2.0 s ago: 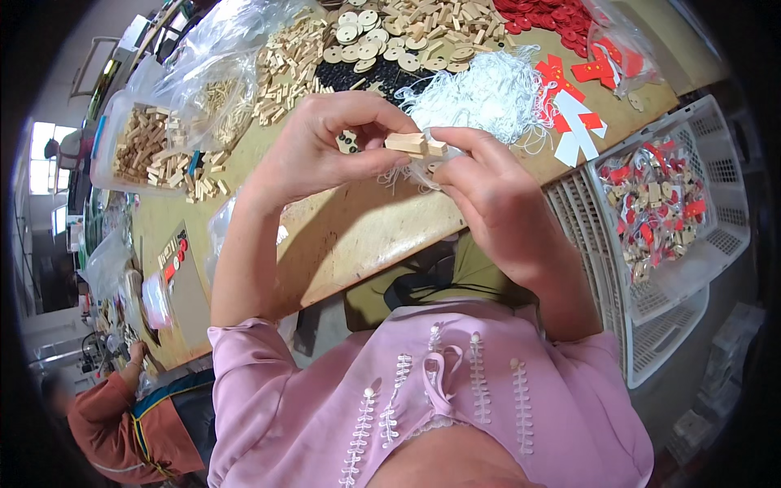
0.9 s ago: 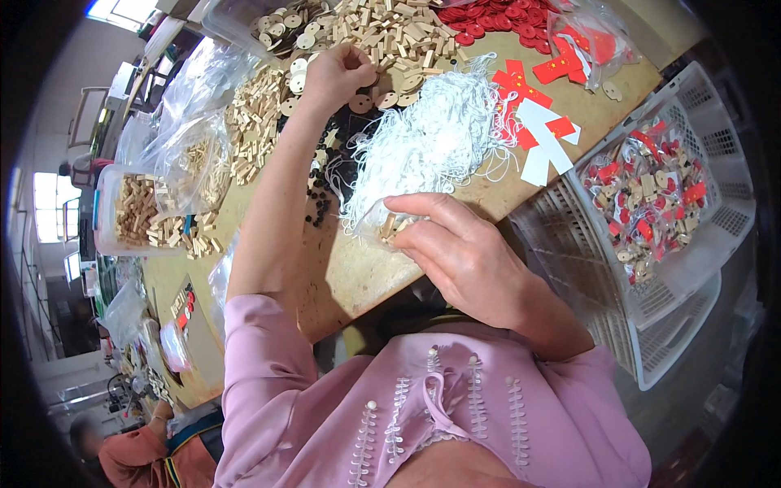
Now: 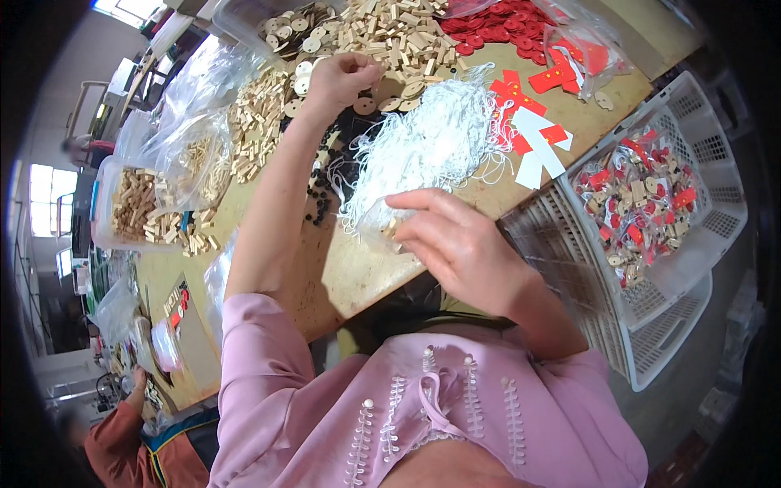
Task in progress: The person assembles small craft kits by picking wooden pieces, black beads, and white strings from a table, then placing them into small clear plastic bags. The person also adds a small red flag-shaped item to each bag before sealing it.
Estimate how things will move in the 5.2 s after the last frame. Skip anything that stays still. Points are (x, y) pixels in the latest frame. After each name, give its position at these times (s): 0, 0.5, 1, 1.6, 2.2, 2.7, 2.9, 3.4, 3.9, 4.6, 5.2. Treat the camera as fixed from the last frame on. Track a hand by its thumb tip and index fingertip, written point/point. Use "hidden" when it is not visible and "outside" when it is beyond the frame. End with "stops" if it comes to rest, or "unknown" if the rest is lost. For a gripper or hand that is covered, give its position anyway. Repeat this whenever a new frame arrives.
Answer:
small clear zip bag: (383, 224) (350, 238) (353, 251) (394, 203) (375, 190) (368, 182) (372, 189) (383, 219) (378, 203) (373, 205) (374, 210)
bunch of small wooden pieces: (364, 68) (350, 200) hidden hidden hidden hidden hidden hidden hidden hidden hidden
red plastic discs: hidden hidden hidden hidden hidden (447, 49) (381, 148) (380, 194) (375, 199) (378, 202) (381, 207)
left hand: (379, 69)/(376, 72) (345, 205)/(345, 183) (340, 240)/(335, 228) (387, 236)/(386, 228) (385, 236)/(374, 217) (373, 216)/(370, 205) (378, 215)/(376, 201) (381, 218)/(379, 203) (377, 218)/(373, 205) (366, 206)/(361, 196) (369, 204)/(367, 199)
right hand: (412, 244)/(406, 237) (377, 239)/(370, 232) (383, 240)/(371, 236) (483, 55)/(481, 40) (482, 53)/(488, 45) (454, 51)/(447, 44) (405, 144)/(383, 142) (393, 187)/(377, 181) (428, 197)/(414, 192) (569, 171)/(563, 156) (566, 169)/(566, 160)

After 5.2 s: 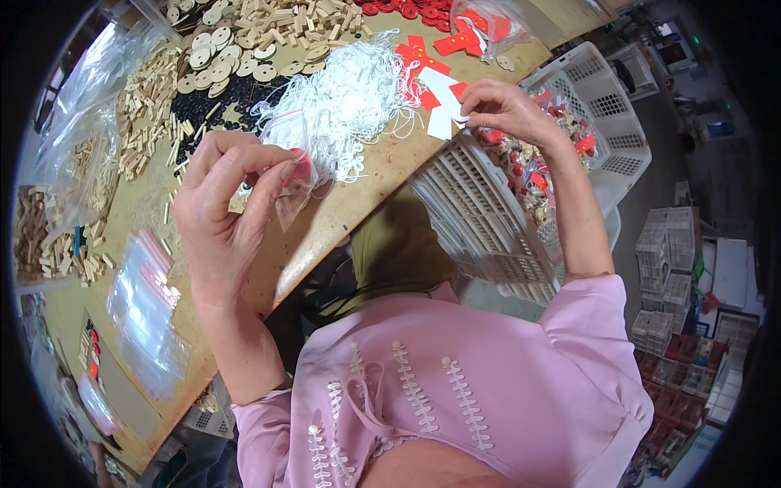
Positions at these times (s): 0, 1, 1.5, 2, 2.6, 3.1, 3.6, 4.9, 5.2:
small clear zip bag: (290, 171) (267, 225) (274, 235) (278, 238) (275, 237) (284, 252) (292, 284) (276, 236) (276, 254)
red plastic discs: (298, 166) (273, 214) (279, 231) hidden hidden (274, 263) hidden hidden hidden
red flag strip with yellow stars: (444, 93) (246, 169) (210, 226) (236, 274) (221, 284) (239, 296) hidden (231, 267) (221, 296)
white string: hidden hidden hidden hidden hidden hidden hidden (283, 210) (275, 245)
left hand: (283, 164)/(282, 158) (261, 233)/(259, 220) (267, 239)/(264, 225) (267, 231)/(261, 220) (259, 227)/(255, 214) (269, 224)/(262, 211) (307, 287)/(296, 284) (269, 250)/(261, 229) (288, 279)/(264, 259)
right hand: (469, 123)/(468, 116) (334, 76)/(312, 65) (284, 117)/(262, 119) (283, 183)/(277, 186) (285, 179)/(279, 189) (278, 207)/(281, 213) (333, 278)/(321, 267) (301, 242)/(289, 243) (298, 262)/(279, 266)

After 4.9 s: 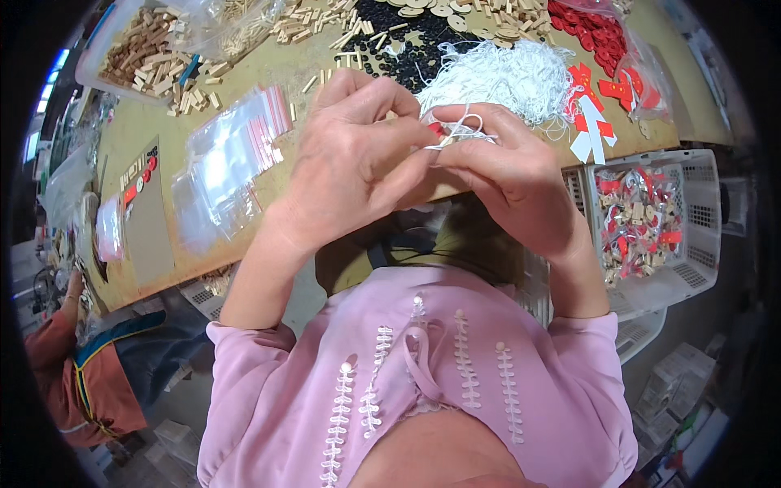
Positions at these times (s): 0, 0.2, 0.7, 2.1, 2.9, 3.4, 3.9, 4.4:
small clear zip bag: (439, 146) (424, 163) (396, 167) (412, 155) (409, 164) (402, 174) (420, 147) (426, 165)
red flag strip with yellow stars: (437, 129) (414, 147) hidden (414, 166) (405, 170) (402, 183) (418, 151) (417, 164)
white string: (459, 129) (428, 156) (396, 164) hidden hidden hidden hidden hidden
left hand: (423, 156)/(430, 133) (417, 192)/(408, 163) (410, 195)/(401, 149) (408, 161)/(403, 133) (380, 138)/(384, 133) (389, 155)/(377, 152) (421, 176)/(418, 128) (423, 194)/(409, 121)
right hand: (458, 164)/(451, 157) (439, 181)/(426, 173) (433, 177)/(418, 172) (436, 150)/(426, 140) (445, 131)/(436, 125) (436, 139)/(426, 134) (473, 108)/(458, 103) (414, 193)/(413, 147)

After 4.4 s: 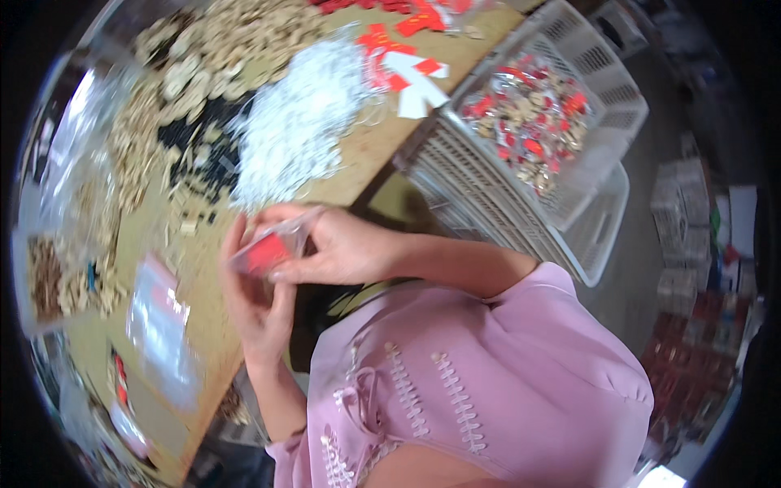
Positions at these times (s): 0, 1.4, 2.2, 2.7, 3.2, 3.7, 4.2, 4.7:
small clear zip bag: hidden (183, 321) (229, 277) (235, 290) (220, 336) (212, 306) (216, 294) (229, 294)
bunch of pale wooden blocks: hidden hidden hidden hidden (107, 297) (125, 277) (230, 296) (244, 286)
left hand: (292, 269)/(237, 222) (174, 332)/(170, 334) (233, 298)/(227, 295) (251, 316)/(241, 319) (113, 282)/(110, 293) (130, 293)/(122, 285) (170, 259)/(162, 230) (146, 197)/(141, 197)
right hand: (276, 282)/(255, 240) (227, 294)/(218, 293) (233, 290)/(246, 293) (235, 267)/(237, 266) (240, 309)/(228, 315) (238, 289)/(221, 293) (250, 283)/(229, 291) (269, 278)/(250, 282)

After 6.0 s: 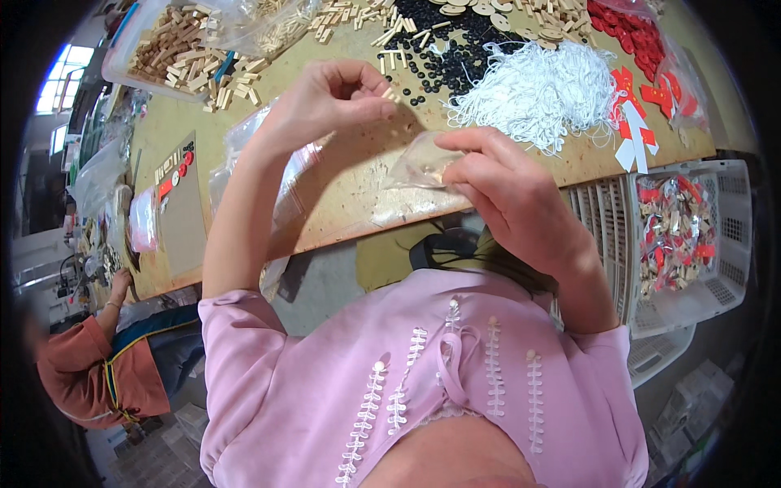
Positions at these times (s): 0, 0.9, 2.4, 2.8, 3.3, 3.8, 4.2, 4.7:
small clear zip bag: (421, 163) (446, 170) (449, 167) (447, 167) (448, 120) (448, 126) (524, 134) (549, 118)
bunch of thin wooden sticks: (388, 94) (454, 177) hidden hidden hidden hidden hidden hidden
handful of black beads: hidden (453, 69) (421, 98) (421, 100) (403, 79) (445, 123) hidden hidden
left hand: (389, 114)/(382, 108) (462, 84)/(462, 57) (400, 87)/(445, 69) (401, 88)/(446, 72) (345, 50)/(421, 39) (368, 56)/(437, 51) (495, 20)/(486, 8) (557, 73)/(553, 59)
right hand: (464, 182)/(450, 178) (487, 197)/(479, 192) (489, 180)/(484, 172) (489, 181)/(487, 173) (455, 151)/(452, 131) (455, 154)/(455, 138) (544, 165)/(549, 153) (571, 149)/(571, 139)

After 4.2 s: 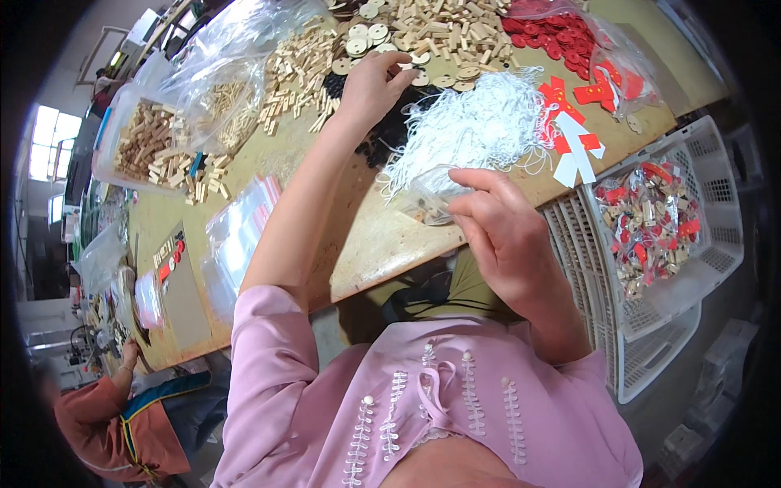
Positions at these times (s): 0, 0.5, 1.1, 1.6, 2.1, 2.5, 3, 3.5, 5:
small clear zip bag: (434, 195) (460, 171) (463, 180) (463, 177) (455, 180) (454, 180) (457, 178) (454, 181) (392, 206)
round wooden disc with holes: hidden (474, 138) (463, 188) (459, 191) hidden hidden hidden hidden hidden
pinch of small wooden blocks: hidden hidden (436, 33) (434, 56) (454, 186) (458, 180) (462, 179) (459, 183) hidden
handful of wooden sticks: hidden hidden hidden hidden hidden hidden hidden (406, 49) (372, 169)
left hand: (415, 76)/(408, 65) (456, 126)/(451, 112) (435, 41)/(439, 24) (432, 72)/(434, 57) (443, 108)/(452, 84) (423, 53)/(420, 43) (428, 52)/(436, 44) (395, 28)/(412, 37) (304, 98)/(380, 97)
right hand: (462, 218)/(460, 207) (490, 192)/(486, 184) (487, 207)/(483, 195) (492, 197)/(486, 188) (478, 206)/(470, 195) (478, 209)/(474, 196) (477, 206)/(475, 194) (477, 208)/(473, 195) (405, 208)/(399, 200)

